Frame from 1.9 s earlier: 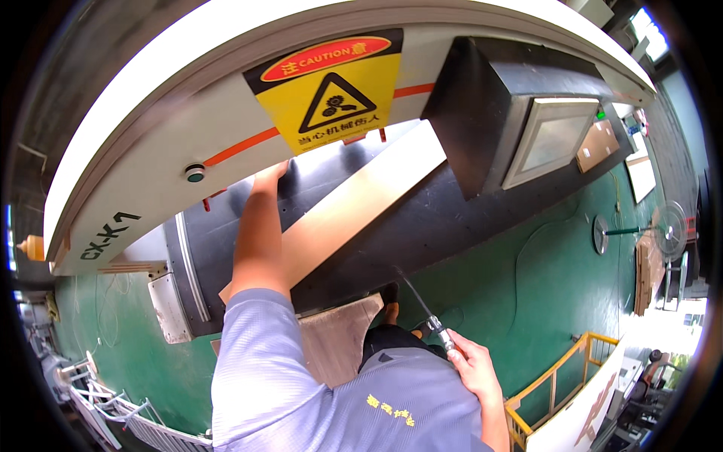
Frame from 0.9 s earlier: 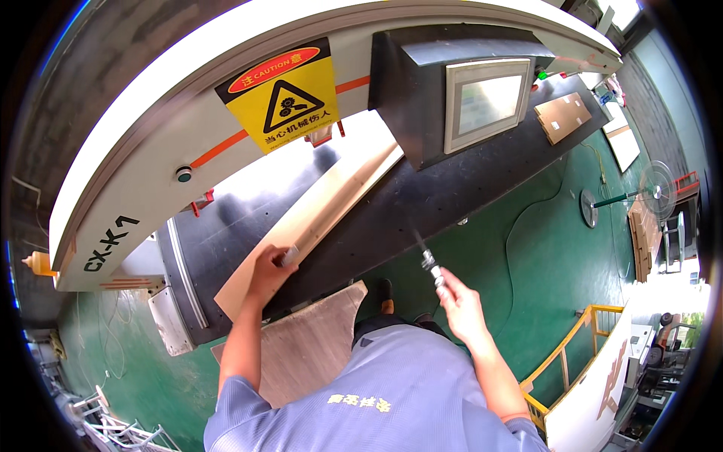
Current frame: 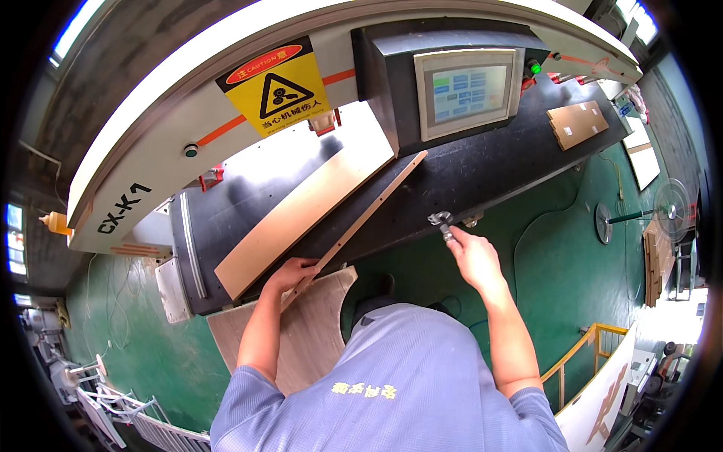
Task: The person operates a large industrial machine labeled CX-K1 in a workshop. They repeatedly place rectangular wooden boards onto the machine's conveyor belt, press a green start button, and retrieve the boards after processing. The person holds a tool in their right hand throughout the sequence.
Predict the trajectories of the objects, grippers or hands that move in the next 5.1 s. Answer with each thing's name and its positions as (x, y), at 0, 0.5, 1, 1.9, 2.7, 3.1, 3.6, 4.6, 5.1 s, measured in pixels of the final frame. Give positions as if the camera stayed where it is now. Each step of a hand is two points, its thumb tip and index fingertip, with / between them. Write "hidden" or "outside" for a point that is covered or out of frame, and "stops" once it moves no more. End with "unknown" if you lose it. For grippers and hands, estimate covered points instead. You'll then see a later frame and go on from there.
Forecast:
air blow gun with long nozzle: (443, 224) (359, 305) (424, 216) (506, 265) (528, 282) (526, 276) (445, 271) (431, 285) (428, 281)
wide light wooden board: (311, 200) (311, 200) (311, 200) (311, 200) (311, 200) (311, 200) (311, 200) (316, 202) (298, 190)
narrow wooden strip with holes and label: (355, 229) (348, 235) (352, 234) (472, 165) (483, 166) stops
narrow wooden strip with holes and label: hidden hidden hidden hidden (564, 152) (513, 179) (295, 207) (293, 195) (277, 178)
left hand: (319, 270)/(319, 263) (320, 270)/(321, 262) (322, 274)/(322, 264) (446, 186)/(443, 171) (527, 185)/(526, 162) (482, 206)/(477, 186) (263, 265)/(256, 244) (313, 197)/(300, 192) (319, 204)/(298, 170)
right hand: (449, 245)/(450, 232) (373, 313)/(373, 305) (428, 245)/(433, 227) (512, 288)/(509, 275) (530, 298)/(525, 290) (528, 292)/(521, 282) (453, 291)/(449, 280) (437, 305)/(438, 293) (435, 301)/(436, 289)

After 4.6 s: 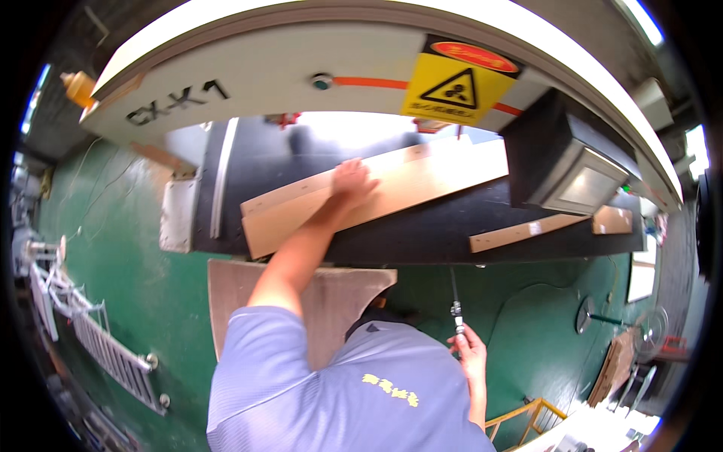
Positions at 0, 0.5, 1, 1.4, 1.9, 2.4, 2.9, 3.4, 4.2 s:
air blow gun with long nozzle: (458, 315) (457, 311) (453, 324) (454, 328) (447, 320) (447, 319) (451, 328) (451, 337) (441, 333)
wide light wooden board: (378, 190) (368, 171) (378, 140) (381, 134) (383, 134) (378, 129) stops
narrow wooden strip with holes and label: (356, 172) (350, 148) hidden hidden hidden hidden hidden hidden hidden
left hand: (377, 184)/(363, 171) (381, 193)/(374, 150) (366, 150)/(363, 123) (362, 140)/(359, 120) (381, 138)/(371, 118) (320, 89)/(326, 95) (343, 121)/(344, 129) (377, 152)/(361, 123) (348, 218)/(335, 197)
right hand: (457, 336)/(458, 324) (458, 332)/(459, 320) (453, 347)/(457, 335) (452, 348)/(455, 338) (448, 341)/(452, 329) (448, 341)/(451, 328) (450, 350)/(452, 338) (448, 359)/(451, 348) (440, 357)/(445, 345)

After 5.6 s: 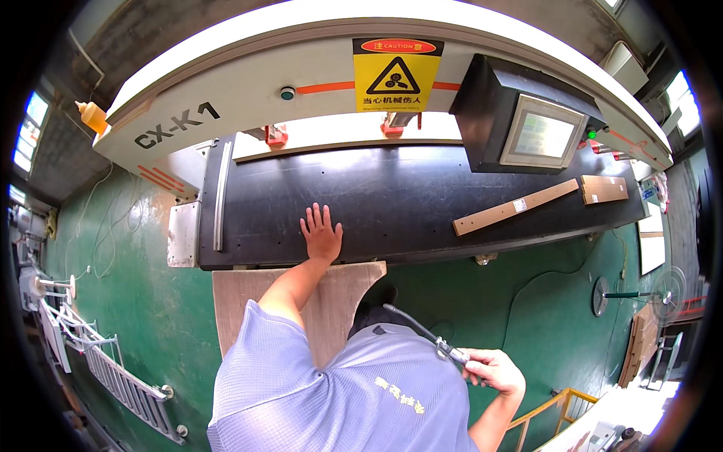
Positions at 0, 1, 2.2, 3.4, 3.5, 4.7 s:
air blow gun with long nozzle: (445, 348) (444, 311) (446, 306) (455, 304) (452, 306) (432, 311)
right hand: (468, 362)/(460, 348) (447, 339)/(453, 329) (448, 332)/(452, 328) (454, 331)/(454, 325) (453, 333)/(451, 326) (440, 339)/(441, 327)

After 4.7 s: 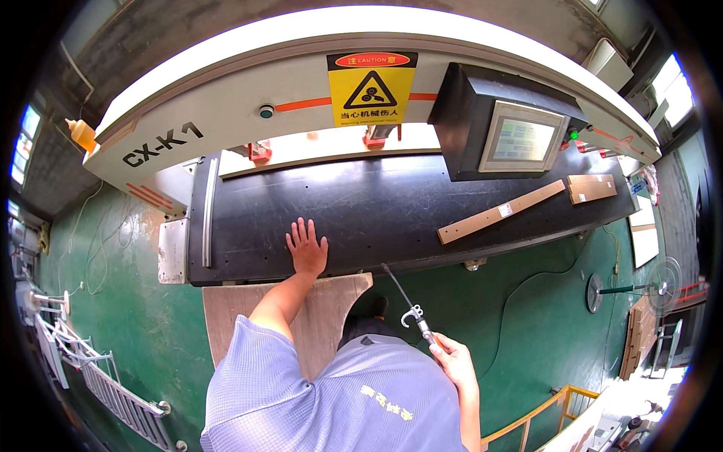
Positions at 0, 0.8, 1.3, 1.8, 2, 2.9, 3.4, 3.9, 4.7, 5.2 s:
air blow gun with long nozzle: (420, 320) (418, 320) (418, 320) (412, 326) (412, 326) (421, 317) (416, 292) (434, 293) (435, 293) (440, 308)
wide light wooden board: (329, 146) (329, 146) (329, 146) (329, 146) (329, 146) (328, 147) (338, 171) (351, 171) stops
narrow wooden strip with holes and label: hidden hidden hidden hidden hidden hidden hidden (304, 165) (343, 218) (352, 180)
right hand: (429, 347)/(430, 335) (429, 347)/(430, 335) (429, 347)/(430, 335) (426, 351)/(426, 336) (426, 350)/(426, 336) (430, 344)/(435, 327) (424, 321)/(431, 304) (436, 319)/(438, 311) (439, 316)/(435, 315) (440, 335)/(444, 326)

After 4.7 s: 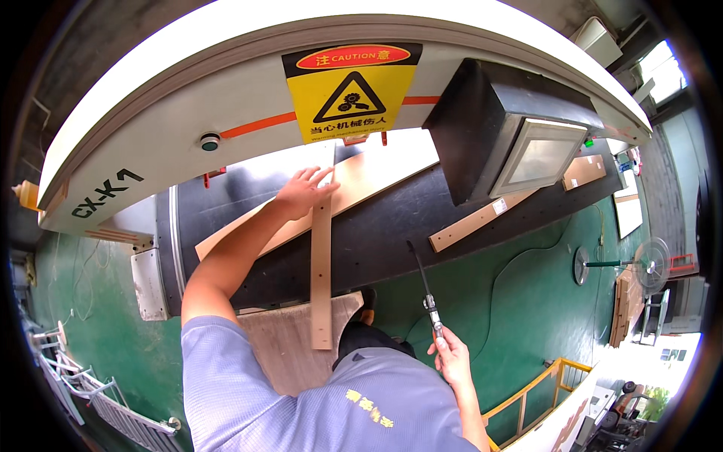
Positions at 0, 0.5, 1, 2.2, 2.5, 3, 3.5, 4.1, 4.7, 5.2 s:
air blow gun with long nozzle: (432, 308) (437, 321) (425, 318) (420, 319) (419, 318) (416, 317) (418, 322) (424, 328) (451, 316) (417, 334)
wide light wooden board: (339, 186) (339, 186) (339, 186) (305, 160) (303, 153) (309, 156) (298, 153) stops
narrow wooden strip with holes and label: (322, 232) (328, 185) (309, 171) hidden hidden hidden hidden hidden hidden hidden
left hand: (315, 193)/(335, 182) (331, 194)/(331, 175) (311, 170)/(309, 163) (309, 179)/(303, 137) (316, 166)/(301, 137) (337, 160)/(324, 138) (226, 147)/(224, 139) (207, 135)/(218, 136) (322, 238)/(302, 219) unknown
right hand: (438, 335)/(433, 329) (439, 351)/(442, 338) (431, 348)/(436, 333) (427, 348)/(432, 332) (426, 347)/(431, 331) (425, 341)/(429, 325) (425, 346)/(428, 328) (430, 354)/(434, 336) (449, 344)/(450, 329) (432, 360)/(428, 344)

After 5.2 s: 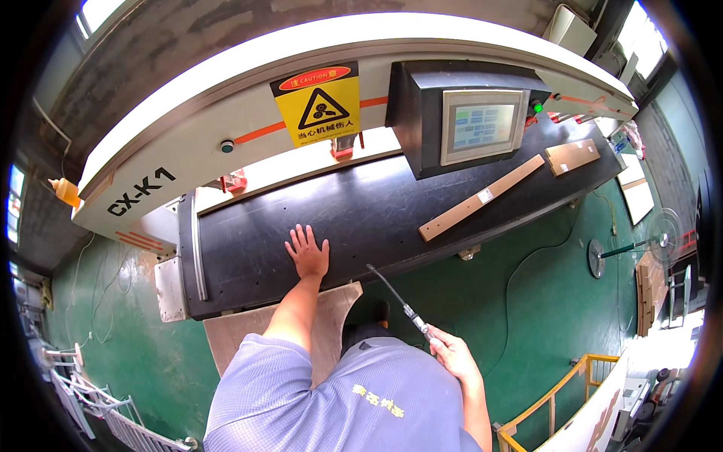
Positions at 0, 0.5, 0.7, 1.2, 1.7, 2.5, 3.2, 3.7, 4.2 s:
air blow gun with long nozzle: (415, 318) (434, 307) (440, 305) (428, 311) (442, 302) (435, 301) (437, 301) stops
right hand: (430, 342)/(427, 328) (441, 336)/(442, 321) (445, 333)/(449, 319) (434, 339)/(443, 321) (444, 329)/(447, 318) (441, 328)/(442, 318) (442, 329)/(442, 319) stops

